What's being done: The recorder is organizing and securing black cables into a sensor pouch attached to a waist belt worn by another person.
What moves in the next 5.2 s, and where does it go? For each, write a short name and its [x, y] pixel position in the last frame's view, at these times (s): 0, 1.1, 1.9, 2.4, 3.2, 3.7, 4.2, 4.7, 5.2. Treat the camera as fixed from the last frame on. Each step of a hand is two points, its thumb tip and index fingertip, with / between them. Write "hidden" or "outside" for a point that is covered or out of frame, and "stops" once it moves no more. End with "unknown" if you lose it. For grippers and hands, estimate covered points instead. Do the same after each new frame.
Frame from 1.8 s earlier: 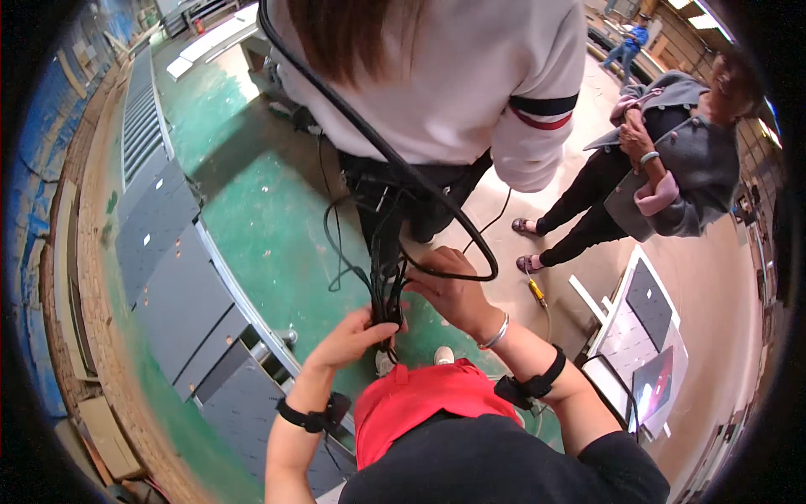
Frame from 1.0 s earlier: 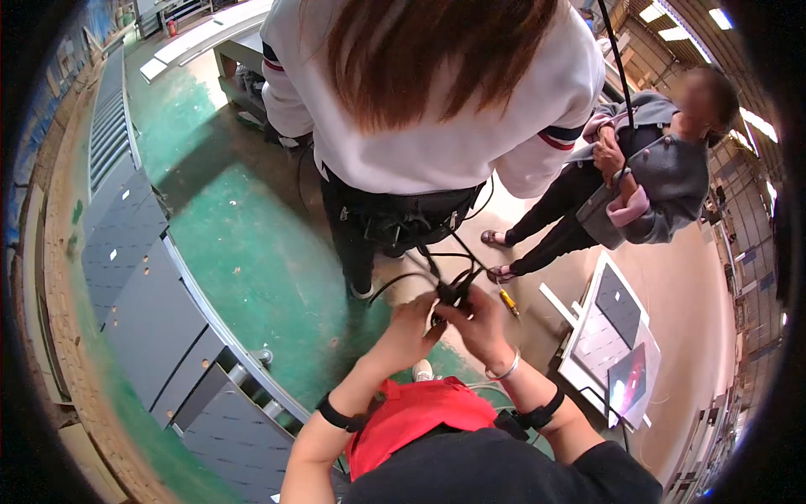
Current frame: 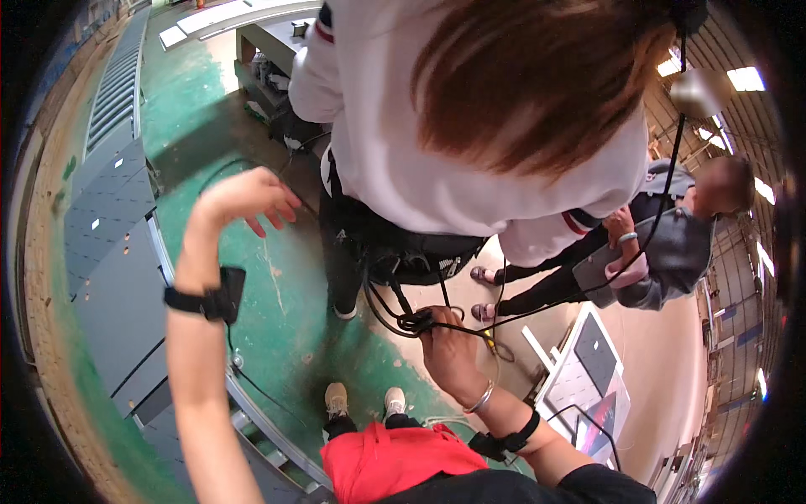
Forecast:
bundle of black cables: [416, 320] [440, 221] [456, 247] [441, 295] [428, 294] [404, 297] [378, 289] [371, 286] [397, 293]
left hand: [283, 208]/[298, 204] [380, 285]/[379, 293] [400, 287]/[400, 298] [402, 312]/[405, 325] [410, 306]/[409, 318] [393, 304]/[396, 308] [324, 294]/[334, 290] [191, 210]/[201, 197] [145, 174]/[161, 142]
right hand: [424, 331]/[428, 309] [432, 237]/[428, 232] [440, 264]/[450, 275] [426, 301]/[431, 297] [422, 309]/[427, 294] [417, 314]/[429, 295] [460, 317]/[461, 301] [568, 309]/[561, 295] [515, 339]/[513, 318]

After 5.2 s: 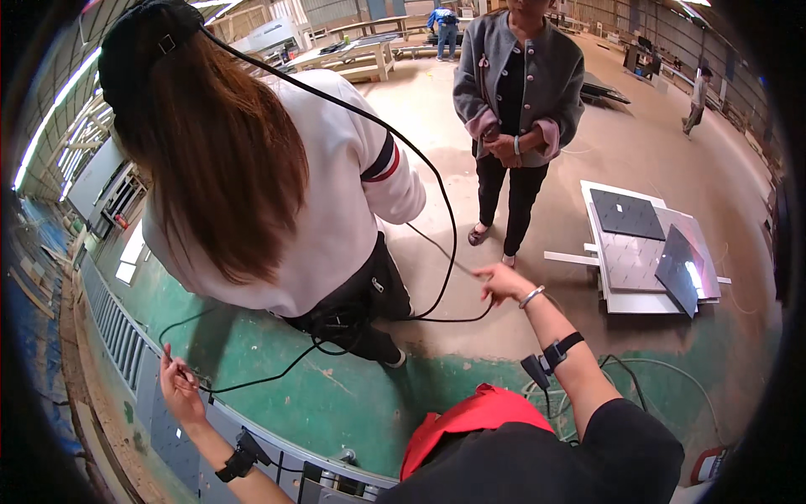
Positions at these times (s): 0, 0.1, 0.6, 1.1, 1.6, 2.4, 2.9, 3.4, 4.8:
bundle of black cables: [334, 333] [334, 333] [331, 343] [352, 324] [339, 330] [340, 320] [345, 334] [341, 332] [324, 338]
left hand: [169, 364]/[166, 346] [175, 365]/[175, 349] [161, 373]/[163, 354] [142, 352]/[147, 337] [145, 335]/[148, 316] [147, 287]/[144, 271] [133, 325]/[133, 313] [124, 324]/[127, 314] [134, 298]/[137, 282]
right hand: [484, 287]/[474, 272] [473, 302]/[465, 289] [455, 295]/[424, 271] [457, 268]/[454, 272] [486, 140]/[471, 137] [439, 148]/[431, 144] [479, 187]/[471, 180] [492, 218]/[485, 191] [457, 258]/[434, 216]

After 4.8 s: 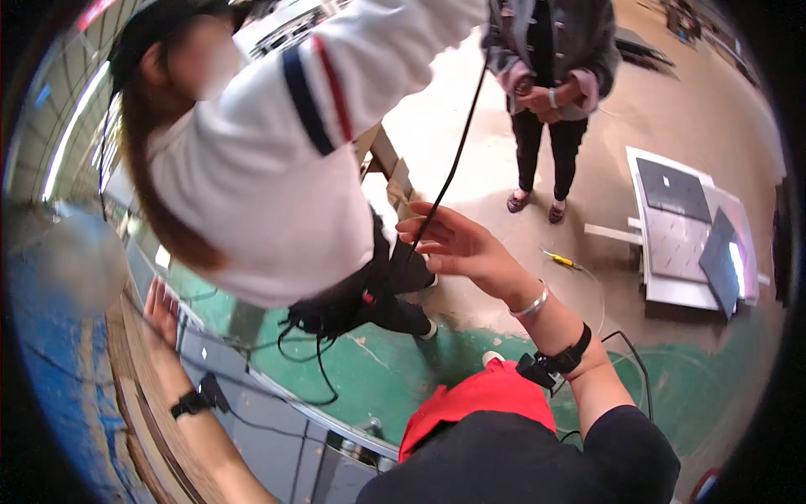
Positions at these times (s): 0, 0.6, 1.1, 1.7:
bundle of black cables: [309, 333] [313, 329] [317, 314] [341, 282]
left hand: [152, 295]/[155, 279] [169, 298]/[183, 288] [226, 326]/[235, 318] [272, 342]/[276, 331]
right hand: [429, 263]/[411, 209] [352, 251]/[345, 238] [343, 258]/[341, 260] [389, 220]/[384, 223]

